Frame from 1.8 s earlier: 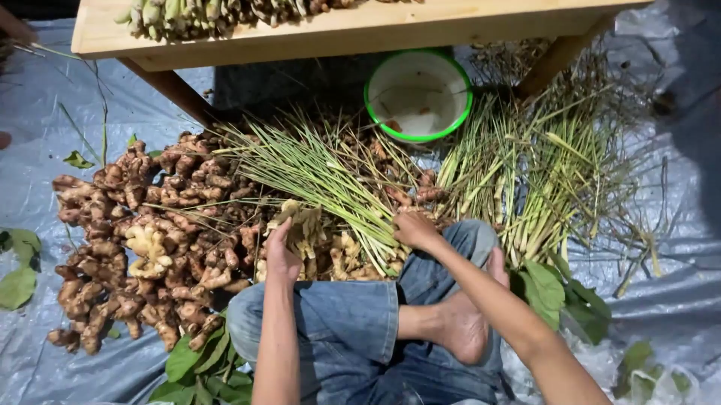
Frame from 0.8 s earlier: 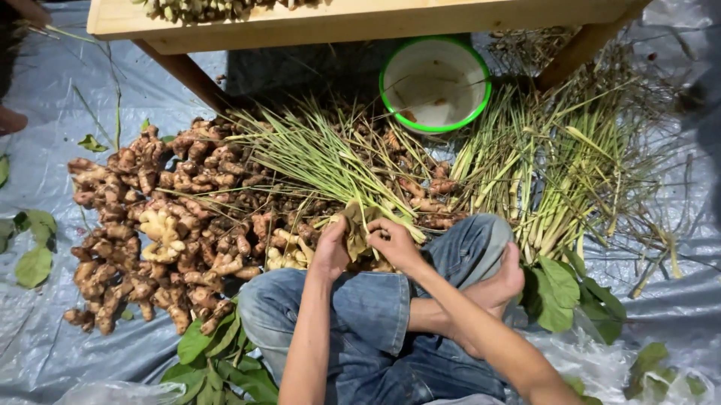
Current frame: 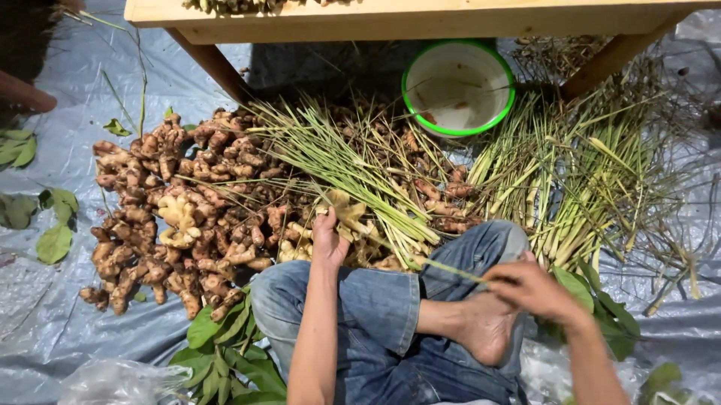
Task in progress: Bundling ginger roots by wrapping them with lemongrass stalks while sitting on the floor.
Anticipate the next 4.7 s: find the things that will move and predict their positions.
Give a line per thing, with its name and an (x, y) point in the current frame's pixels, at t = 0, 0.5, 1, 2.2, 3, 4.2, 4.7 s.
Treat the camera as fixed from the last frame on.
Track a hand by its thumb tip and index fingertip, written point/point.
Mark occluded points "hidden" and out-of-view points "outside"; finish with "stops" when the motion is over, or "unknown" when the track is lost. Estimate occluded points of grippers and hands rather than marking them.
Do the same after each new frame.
dirty yellowish cloth: (345, 214) (357, 215) (352, 207) (367, 213) (222, 153) (334, 211) (330, 215)
thin lemongrass stalk: (417, 259) (391, 131) (320, 189) (332, 180) (265, 140) hidden hidden
left hand: (330, 206)/(336, 204) (321, 198)/(338, 196) (338, 209)/(343, 210) (365, 219)/(366, 212) (176, 147)/(190, 127) (314, 200)/(326, 192) (309, 205)/(318, 204)
right hand: (495, 289)/(486, 284) (487, 225)/(491, 212) (369, 238)/(372, 234) (370, 228)/(373, 225) (410, 118)/(404, 121) (402, 100)/(411, 106) (417, 233)/(420, 231)

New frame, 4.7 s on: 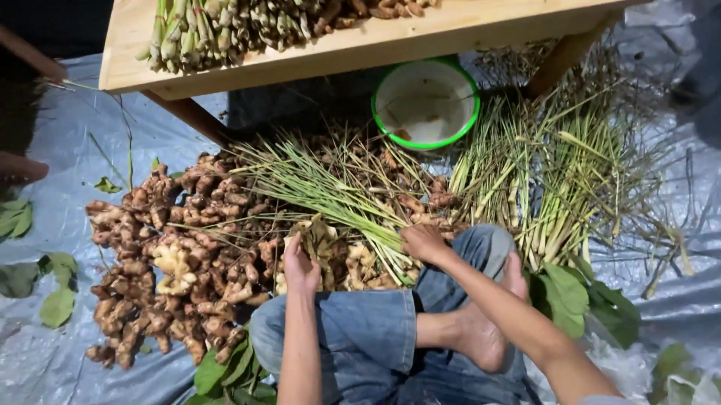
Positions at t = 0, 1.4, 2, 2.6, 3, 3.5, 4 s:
dirty yellowish cloth: (318, 241) (344, 240) (343, 239) (348, 243) (340, 247) (324, 243) (331, 246)
green lemongrass stalk: hidden (293, 202) (304, 215) (309, 214) (285, 211) (289, 190) (291, 210)
left hand: (295, 234)/(305, 232) (336, 235)/(339, 237) (338, 229)/(342, 237) (349, 234)/(353, 243) (319, 232)/(328, 236) (344, 244)/(355, 242) (316, 234)/(333, 231)
right hand: (405, 247)/(408, 244) (353, 262)/(357, 272) (356, 252)/(355, 264) (351, 248)/(356, 264) (366, 245)/(361, 257) (323, 229)/(321, 230) (335, 233)/(338, 241)

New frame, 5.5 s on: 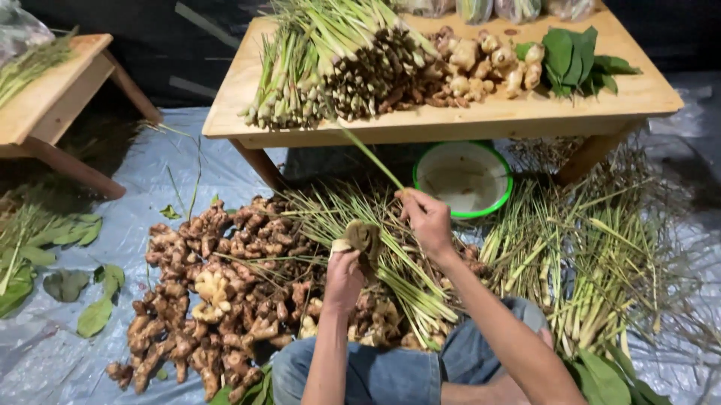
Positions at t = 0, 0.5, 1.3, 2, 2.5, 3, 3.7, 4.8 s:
dirty yellowish cloth: (360, 243) (357, 224) (361, 267) (358, 260) (347, 262) (352, 268) (361, 276) (365, 273)
green lemongrass stalk: (358, 144) outside outside (343, 5) hidden hidden hidden hidden
left hand: (358, 248)/(358, 237) (353, 228)/(351, 210) (358, 269)/(363, 262) (355, 253)/(366, 243) (340, 257)/(341, 259) (341, 266)/(342, 265) (346, 265)/(353, 266) (358, 275)/(356, 277)
right hand: (406, 196)/(397, 193) (383, 11)/outside (351, 25)/(355, 33) (350, 34)/(353, 36) (406, 114)/(403, 97) (429, 271)/(428, 271) (419, 271)/(418, 271) (384, 297)/(381, 300)

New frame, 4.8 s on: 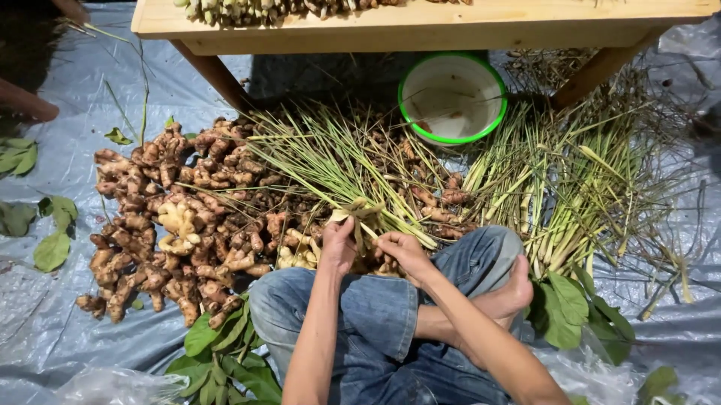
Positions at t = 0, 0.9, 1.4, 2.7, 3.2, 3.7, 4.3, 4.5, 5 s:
dirty yellowish cloth: (358, 216) (354, 218) (351, 216) (349, 213) (356, 213) (384, 248) (380, 240) (379, 238) (359, 224)
forked lemongrass stalk: (327, 197) (331, 190) (471, 102) (551, 140) (518, 140) (425, 157) (383, 163) (376, 162) (332, 178)
left hand: (351, 218)/(348, 220) (361, 220)/(359, 216) (344, 210)/(340, 214) (343, 222)/(342, 214) (343, 214)/(346, 208) (373, 234)/(365, 244) (378, 232)/(379, 233) (377, 230)/(378, 232) (354, 216)/(354, 211)
right hand: (379, 241)/(376, 244) (377, 223)/(382, 215) (434, 139)/(434, 146) (483, 133)/(479, 134) (481, 147)/(473, 150) (407, 172)/(408, 188) (380, 183)/(382, 192) (373, 185)/(376, 194) (366, 199)/(366, 199)

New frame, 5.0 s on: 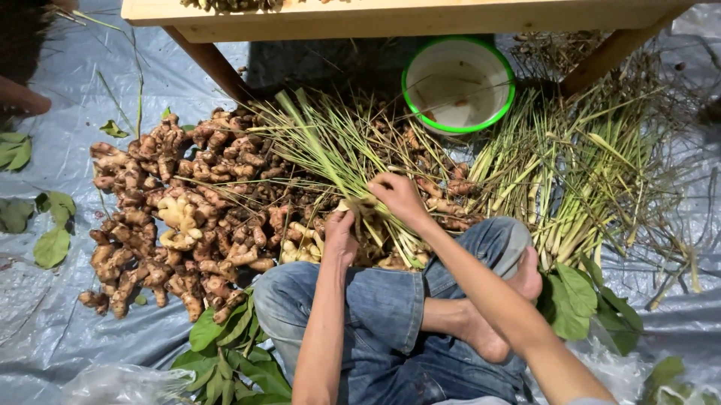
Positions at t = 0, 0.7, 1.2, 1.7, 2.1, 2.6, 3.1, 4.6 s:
dirty yellowish cloth: (360, 216) (326, 212) (270, 192) (294, 205) (328, 207) (325, 199) (325, 201) (337, 215)
forked lemongrass stalk: (332, 169) (324, 208) (336, 192) outside outside hidden hidden hidden
left hand: (355, 207)/(355, 203) (320, 206)/(319, 205) (268, 190)/(263, 190) (282, 203)/(286, 195) (305, 208)/(318, 198) (297, 194)/(316, 182) (300, 190)/(311, 189) (322, 204)/(328, 202)
right hand: (367, 190)/(368, 190) (396, 241)/(406, 248) (448, 195)/(457, 196) outside outside unknown

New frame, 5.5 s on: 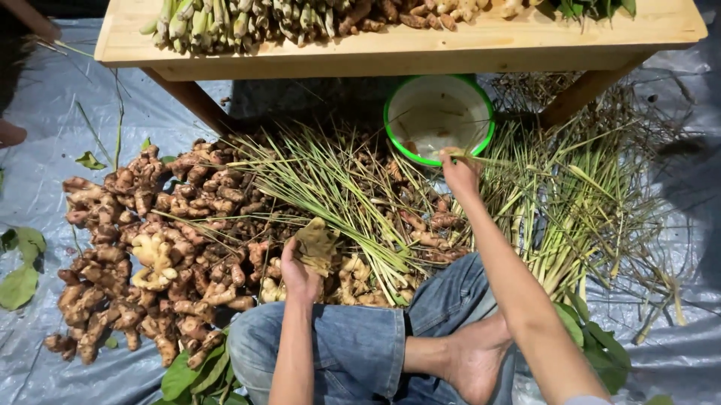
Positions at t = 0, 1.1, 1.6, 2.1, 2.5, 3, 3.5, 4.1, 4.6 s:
dirty yellowish cloth: (315, 245) (314, 245) (313, 247) (317, 248) (324, 254) (344, 255) (340, 254) (333, 256) (315, 259)
thick pale lemongrass stalk: (501, 164) (507, 174) (500, 145) (519, 182) (479, 188) (384, 184) (373, 170) (345, 174) (308, 192)
left hand: (292, 236)/(300, 234) (292, 237)/(301, 234) (291, 237)/(301, 234) (293, 240)/(303, 235) (296, 237)/(313, 233) (333, 254)/(342, 247) (343, 262)/(345, 249) (344, 263)/(341, 245) (316, 247)/(314, 236)
right hand: (441, 154)/(439, 154) (451, 148)/(451, 151) (452, 155)/(452, 157) (499, 161)/(487, 161) (458, 177)/(446, 186) (367, 199)/(373, 213) (360, 182)/(363, 194) (335, 205)/(340, 216) (339, 230)/(343, 243)

